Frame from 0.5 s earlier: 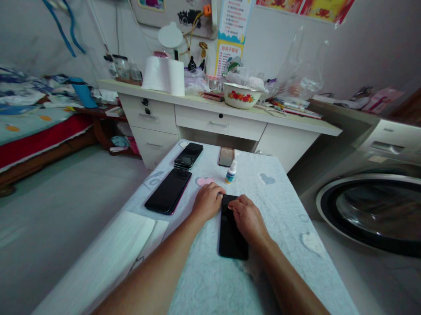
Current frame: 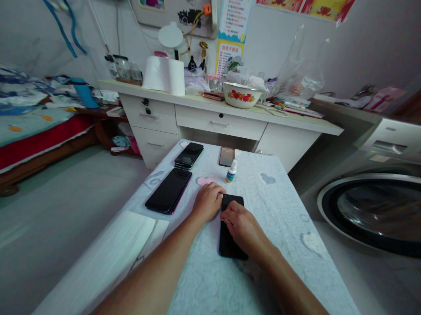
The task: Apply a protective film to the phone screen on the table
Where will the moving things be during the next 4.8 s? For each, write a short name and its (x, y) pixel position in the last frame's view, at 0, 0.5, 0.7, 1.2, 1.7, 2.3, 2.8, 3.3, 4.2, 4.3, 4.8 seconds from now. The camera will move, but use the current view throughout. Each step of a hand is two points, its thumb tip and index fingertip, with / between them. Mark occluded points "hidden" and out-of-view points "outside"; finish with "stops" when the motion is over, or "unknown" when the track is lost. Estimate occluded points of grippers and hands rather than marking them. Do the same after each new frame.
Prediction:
small orange smoothing tool: (223, 220) (223, 216) (227, 209) (233, 201) (225, 205) (234, 201) (234, 200) (234, 200) (236, 200) stops
right hand: (226, 218)/(220, 224) (229, 216)/(222, 220) (232, 209)/(225, 211) (237, 200)/(232, 202) (229, 205)/(223, 208) (238, 200)/(233, 202) (237, 200)/(231, 201) (236, 199)/(232, 202) (240, 201)/(235, 203) (241, 199)/(236, 203) (241, 201)/(239, 204)

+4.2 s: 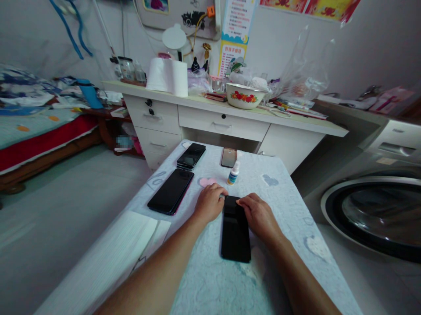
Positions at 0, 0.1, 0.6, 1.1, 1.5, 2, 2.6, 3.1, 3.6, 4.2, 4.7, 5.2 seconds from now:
small orange smoothing tool: (238, 202) (239, 202) (240, 203) (242, 203) (248, 199) (244, 200) (243, 202) (243, 199) (236, 206) (242, 198) (233, 196) (226, 200)
right hand: (243, 203)/(237, 204) (244, 201)/(239, 205) (244, 202)/(242, 206) (246, 202)/(244, 204) (249, 197)/(250, 201) (245, 199)/(246, 203) (245, 201)/(243, 205) (245, 198)/(244, 202) (238, 204)/(236, 208) (245, 196)/(242, 199) (234, 195)/(232, 199) (227, 199)/(224, 203)

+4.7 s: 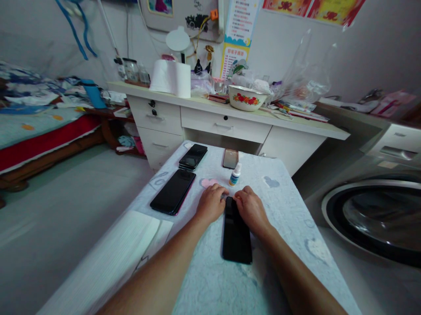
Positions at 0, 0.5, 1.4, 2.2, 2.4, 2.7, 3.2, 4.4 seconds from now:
small orange smoothing tool: (235, 197) (228, 201) (232, 195) (228, 219) (231, 210) (236, 201) (241, 200) (241, 201)
right hand: (236, 196)/(234, 201) (229, 201)/(226, 204) (234, 195)/(232, 197) (230, 217)/(228, 221) (233, 209)/(231, 213) (239, 201)/(237, 204) (244, 199)/(240, 201) (244, 204)/(240, 203)

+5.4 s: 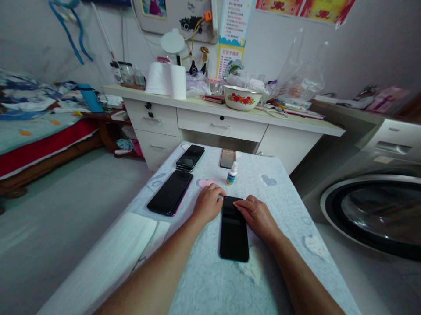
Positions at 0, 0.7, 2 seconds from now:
right hand: (238, 206)/(234, 205) (245, 201)/(240, 201) (240, 197)/(237, 199)

